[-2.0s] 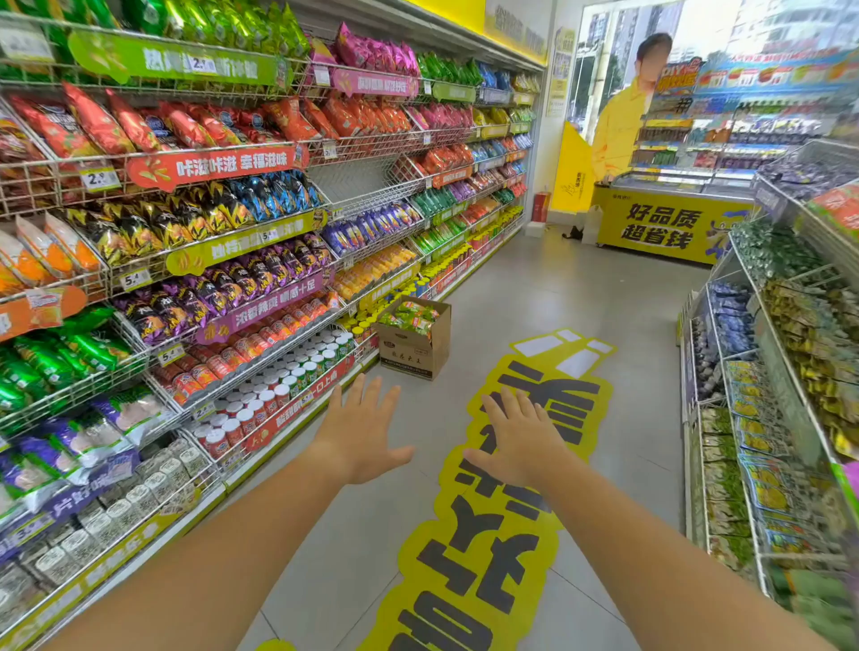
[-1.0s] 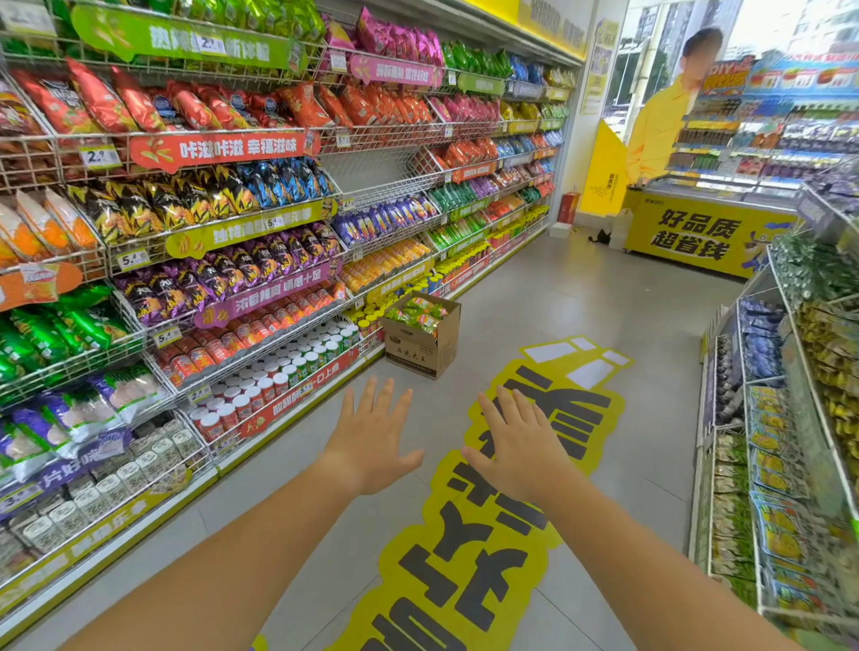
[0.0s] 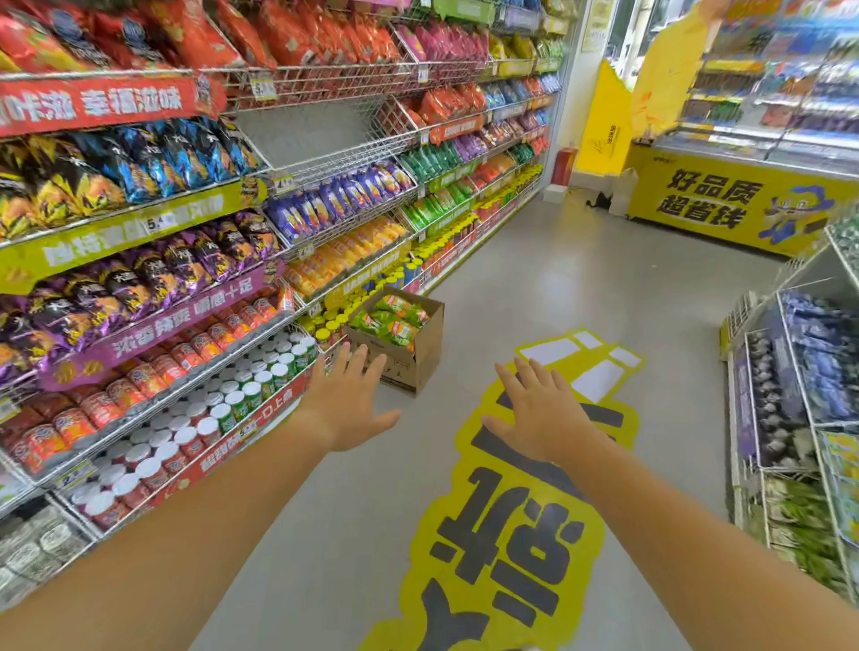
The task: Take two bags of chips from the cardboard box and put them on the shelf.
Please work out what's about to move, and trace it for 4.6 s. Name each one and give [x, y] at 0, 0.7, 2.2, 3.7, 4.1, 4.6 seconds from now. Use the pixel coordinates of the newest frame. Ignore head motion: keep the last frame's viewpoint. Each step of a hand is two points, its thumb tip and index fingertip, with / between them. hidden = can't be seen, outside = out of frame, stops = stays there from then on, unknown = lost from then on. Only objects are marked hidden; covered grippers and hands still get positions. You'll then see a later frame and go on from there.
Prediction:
green Lay's chip bag: hidden hidden [410, 257] [393, 321] [387, 290] [377, 228]
green Lay's chip bag: hidden hidden [406, 240] [392, 302] [393, 275] [392, 215]
left hand: [399, 408]/[381, 348] [441, 276]/[421, 251] [405, 252]/[381, 247] [397, 314]/[389, 320] [391, 285]/[382, 290] [382, 225]/[370, 234]
right hand: [482, 411]/[500, 358] [483, 267]/[487, 244] [411, 239]/[401, 233] [396, 302]/[395, 302] [398, 274]/[395, 272] [396, 214]/[394, 214]

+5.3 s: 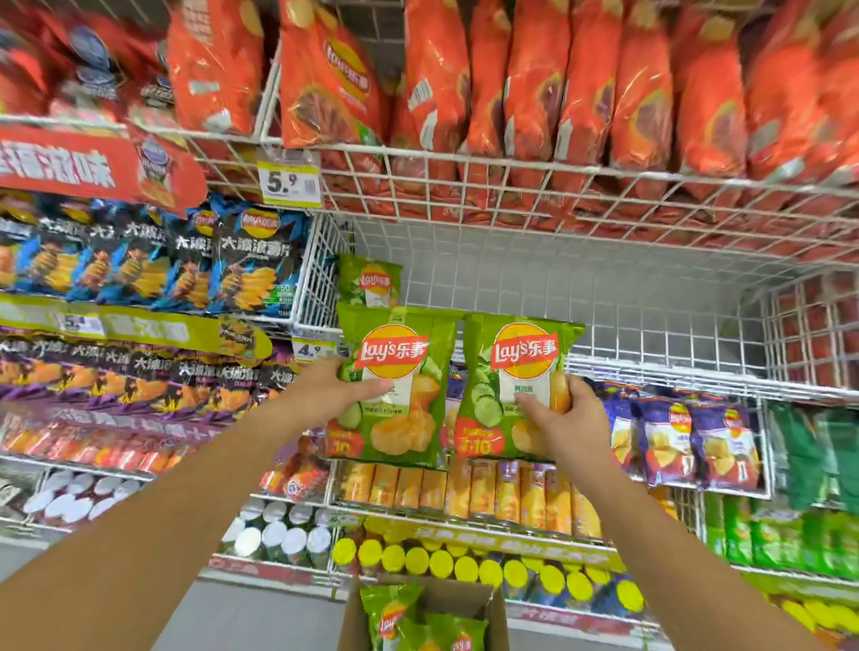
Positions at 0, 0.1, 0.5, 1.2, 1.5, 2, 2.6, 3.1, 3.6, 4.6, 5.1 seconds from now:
green Lay's chip bag: [392, 384] [399, 357] [421, 292] [418, 290] [422, 308] [422, 306] [425, 306] [423, 307] stops
green Lay's chip bag: [514, 387] [519, 360] [520, 295] [497, 291] [488, 314] [486, 320] [484, 315] stops
left hand: [394, 383]/[378, 374] [402, 348]/[384, 345] [431, 267]/[390, 267] [431, 268]/[390, 271] [430, 295]/[401, 292] [432, 297]/[412, 295] [424, 336]/[439, 280] [431, 330]/[439, 281] [445, 318]/[432, 287] [446, 474]/[430, 421] [435, 641]/[423, 552]
right hand: [517, 398]/[534, 389] [521, 368]/[538, 362] [528, 289]/[541, 297] [498, 287]/[514, 294] [490, 313]/[503, 312] [481, 318]/[497, 319] [468, 338]/[477, 282] [468, 336]/[475, 287] [465, 317]/[477, 291] [497, 478]/[509, 435] [499, 616]/[508, 560]

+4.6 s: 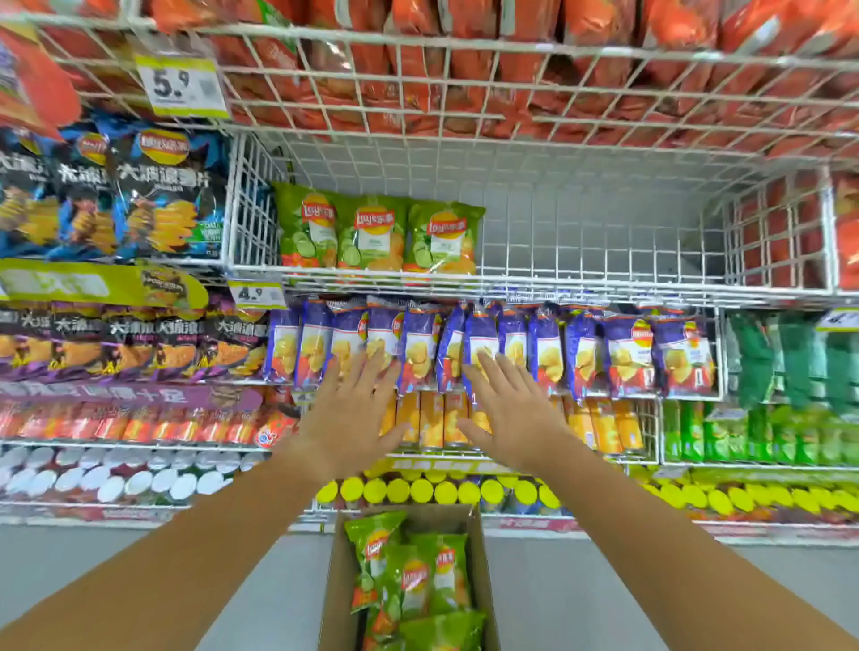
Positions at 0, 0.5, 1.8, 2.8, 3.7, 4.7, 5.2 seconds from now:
green Lay's chip bag: [408, 581] [408, 581] [409, 602] [378, 601] [370, 492] [453, 284] [505, 225]
green Lay's chip bag: [442, 635] [442, 635] outside [453, 628] [487, 517] [578, 291] [606, 221]
left hand: [407, 423]/[388, 371] [410, 582]/[393, 502] [417, 615]/[394, 596] [378, 615]/[362, 584] [378, 501]/[352, 451] [454, 275]/[415, 243] [513, 208]/[465, 201]
right hand: [460, 422]/[472, 378] [470, 552]/[478, 499] outside [460, 623]/[465, 616] [489, 477]/[509, 463] [568, 267]/[572, 273] [596, 207]/[594, 222]

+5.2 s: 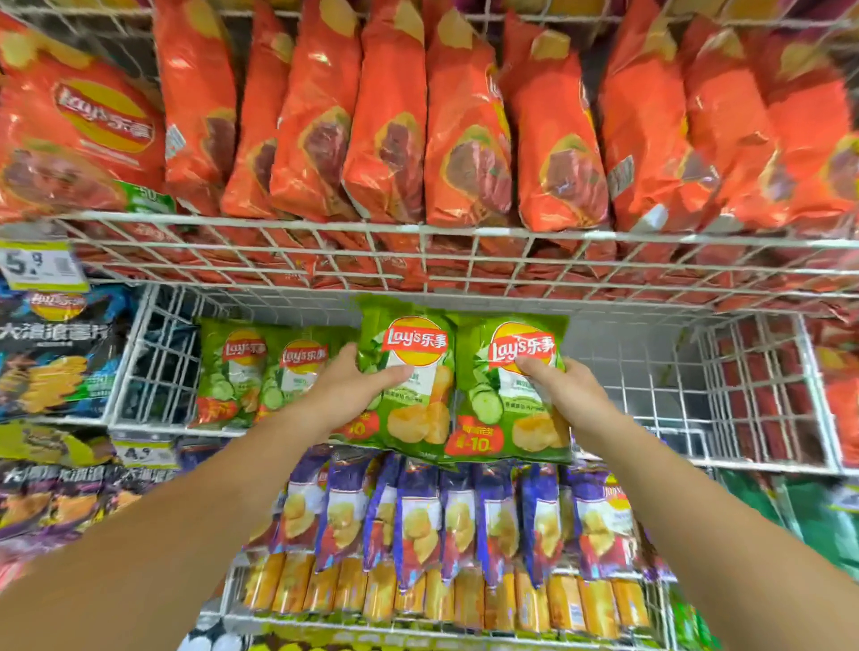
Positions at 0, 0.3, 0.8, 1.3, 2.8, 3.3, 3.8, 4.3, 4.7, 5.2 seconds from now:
green Lay's chip bag: [405, 378] [423, 378] [434, 378] stops
green Lay's chip bag: [510, 387] [523, 373] [523, 379] [510, 393] [507, 388] [510, 387] stops
left hand: [411, 363]/[372, 343] [434, 337]/[388, 343] [444, 366]/[410, 364] [455, 377]/[432, 394] [453, 425]/[463, 360] [460, 418]/[458, 363] [450, 405]/[430, 363] [378, 474]/[371, 403] [342, 576]/[347, 478] outside
right hand: [510, 360]/[518, 369] [531, 340]/[534, 354] [527, 353]/[535, 360] [511, 369]/[523, 383] [483, 418]/[485, 360] [490, 414]/[489, 360] [498, 399]/[495, 367] [435, 476]/[458, 425] [415, 586]/[452, 516] outside

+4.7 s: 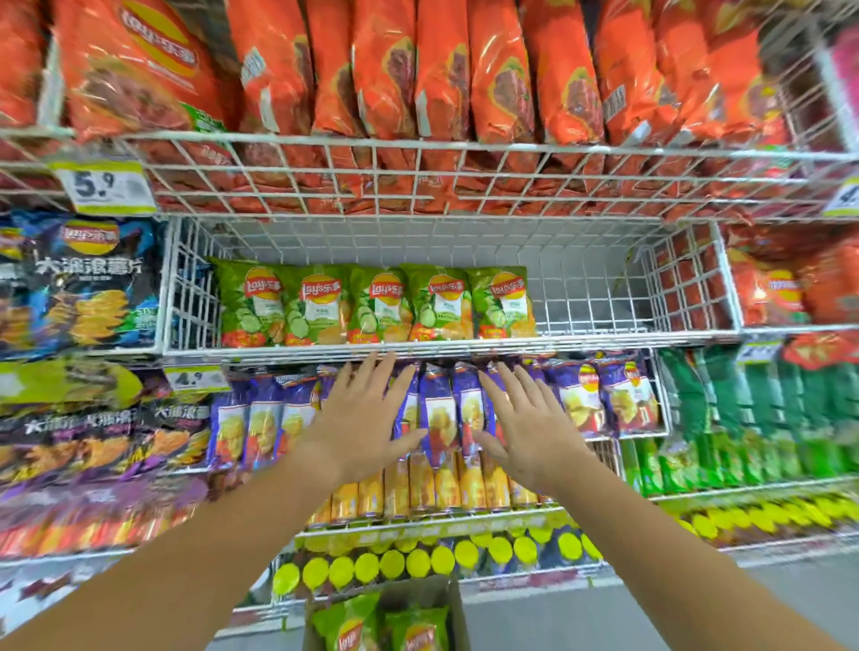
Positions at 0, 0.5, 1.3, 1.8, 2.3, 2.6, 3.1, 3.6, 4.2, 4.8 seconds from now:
green Lay's chip bag: hidden [353, 650] [353, 650] [353, 650] outside outside outside outside [291, 612] [419, 513]
green Lay's chip bag: hidden outside outside outside outside outside outside outside [445, 626] [603, 537]
left hand: [425, 425]/[406, 365] [408, 580]/[387, 504] outside outside [359, 649]/outside outside outside outside [308, 606]/[299, 571] [436, 497]/[407, 486]
right hand: [475, 430]/[489, 387] [465, 572]/[479, 524] outside outside outside outside outside outside [451, 635]/[457, 622] [631, 540]/[633, 542]

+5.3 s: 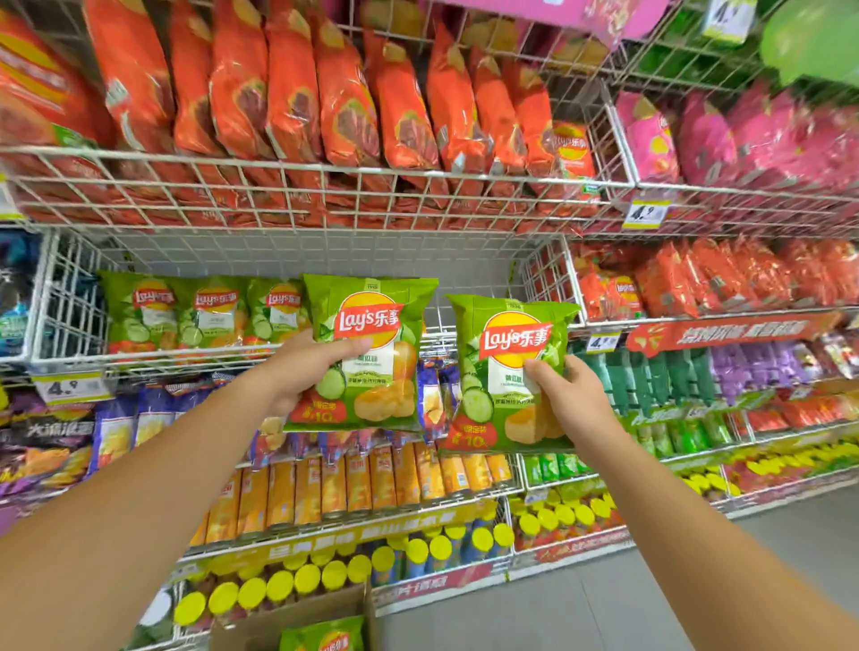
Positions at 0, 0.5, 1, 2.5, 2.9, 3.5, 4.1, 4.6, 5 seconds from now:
green Lay's chip bag: [364, 352] [425, 298] [434, 285] [440, 304] stops
green Lay's chip bag: [510, 373] [527, 300] [517, 282] [486, 303] stops
left hand: [372, 337]/[339, 326] [440, 283]/[425, 288] [451, 265]/[433, 277] [456, 293]/[431, 299] [448, 294]/[415, 270] [458, 320]/[449, 282] [462, 314]/[447, 282] [463, 308]/[446, 282] [471, 323]/[449, 293]
right hand: [523, 360]/[526, 369] [538, 286]/[549, 299] [525, 266]/[524, 280] [488, 298]/[494, 305] [488, 300]/[501, 295] [472, 315]/[472, 280] [475, 311]/[473, 284] [484, 299]/[483, 285] [493, 311]/[490, 290]

